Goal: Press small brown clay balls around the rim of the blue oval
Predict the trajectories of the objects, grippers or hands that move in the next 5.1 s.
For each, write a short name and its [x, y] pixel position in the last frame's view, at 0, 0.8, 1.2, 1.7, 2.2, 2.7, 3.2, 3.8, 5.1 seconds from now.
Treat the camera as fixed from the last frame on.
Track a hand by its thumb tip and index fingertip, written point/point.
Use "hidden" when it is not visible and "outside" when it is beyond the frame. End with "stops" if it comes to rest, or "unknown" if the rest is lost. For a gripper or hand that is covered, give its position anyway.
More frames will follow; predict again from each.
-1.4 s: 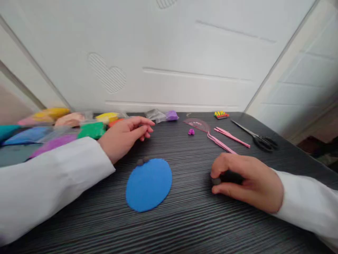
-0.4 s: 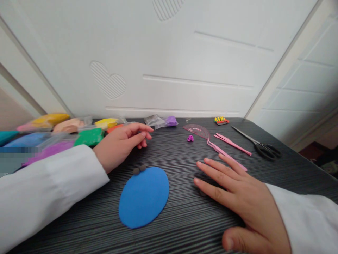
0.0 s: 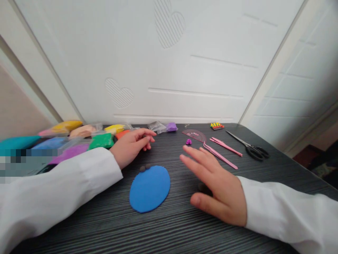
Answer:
right hand: [190, 204]/[180, 160] [173, 235]/[152, 200] [177, 234]/[154, 203] [178, 236]/[150, 218] [178, 240]/[149, 221] [182, 242]/[156, 200] [188, 247]/[159, 195] outside/[163, 202] [172, 235]/[154, 179]

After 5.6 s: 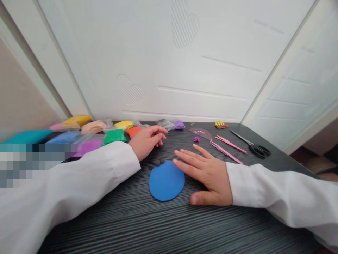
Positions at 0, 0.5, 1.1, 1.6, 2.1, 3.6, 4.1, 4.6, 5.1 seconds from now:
dark brown clay piece: hidden [214, 178] hidden hidden [166, 151] [168, 153] [168, 153] [167, 158] [167, 159]
left hand: [165, 135]/[168, 134] [165, 135]/[168, 134] [156, 135]/[162, 135] [154, 155]/[160, 152] [156, 159]/[161, 157] [158, 163]/[162, 161] stops
right hand: [192, 209]/[174, 163] [221, 200]/[205, 176] [198, 166]/[190, 159] [168, 150]/[164, 148] [171, 154]/[164, 151] [173, 156]/[166, 153] [172, 157]/[165, 151] [171, 161]/[165, 158] [171, 162]/[166, 159]

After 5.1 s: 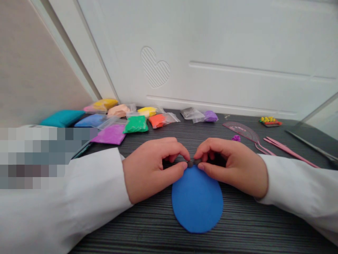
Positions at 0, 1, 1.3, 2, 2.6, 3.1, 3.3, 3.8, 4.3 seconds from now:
dark brown clay piece: [198, 162] [199, 149] hidden hidden [250, 205] [249, 205] [248, 205] [247, 204] [250, 199]
left hand: [184, 163]/[190, 163] [184, 154]/[188, 156] [185, 151]/[186, 152] [188, 151]/[186, 153] [187, 153]/[185, 155] stops
right hand: [202, 167]/[195, 160] [204, 149]/[194, 148] [201, 151]/[201, 145] [277, 249]/[244, 201] outside/[248, 205] outside/[246, 210] outside/[245, 213] outside/[243, 203] outside/[243, 199]

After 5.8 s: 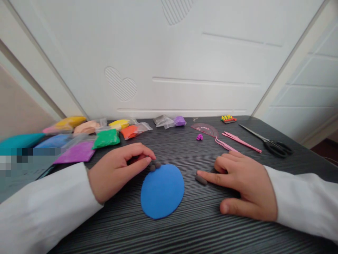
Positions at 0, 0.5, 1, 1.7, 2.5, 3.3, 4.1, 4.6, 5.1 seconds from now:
dark brown clay piece: [201, 180] [200, 181] [200, 180] [206, 175] stops
pink plastic clay knife: [241, 140] [241, 140] [241, 140] [241, 140] [241, 140] [241, 143] [222, 157] [215, 170] [214, 170]
right hand: [222, 228]/[197, 183] [221, 234]/[197, 183] [211, 195]/[201, 165] [214, 178]/[203, 171] [241, 132]/[240, 132] [242, 144]/[238, 142] [228, 159]/[231, 165] [223, 174]/[227, 179] [224, 174]/[229, 179]

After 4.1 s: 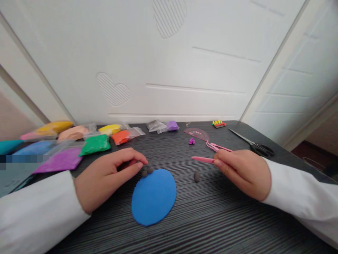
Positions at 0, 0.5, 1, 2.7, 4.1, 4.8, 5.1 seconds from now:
dark brown clay piece: [197, 176] [197, 176] [197, 176] [197, 176] hidden [216, 197] hidden
pink plastic clay knife: [210, 160] [205, 173] [204, 173] [225, 129] [231, 142] stops
left hand: [144, 162]/[146, 165] [144, 164]/[146, 165] [144, 166]/[146, 165] [140, 158]/[144, 157] [140, 156]/[142, 153] stops
right hand: [217, 161]/[220, 167] [212, 176]/[217, 181] [213, 176]/[218, 181] [228, 136]/[220, 135] [219, 187]/[203, 178] [215, 208]/[223, 205] [215, 200]/[202, 195]

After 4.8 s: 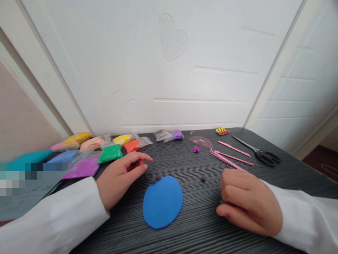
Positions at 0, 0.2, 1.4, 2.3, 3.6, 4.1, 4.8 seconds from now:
right hand: [220, 212]/[228, 211] [220, 205]/[207, 200] [216, 236]/[228, 220] outside/[211, 218] outside/[156, 239] outside outside/[157, 253]

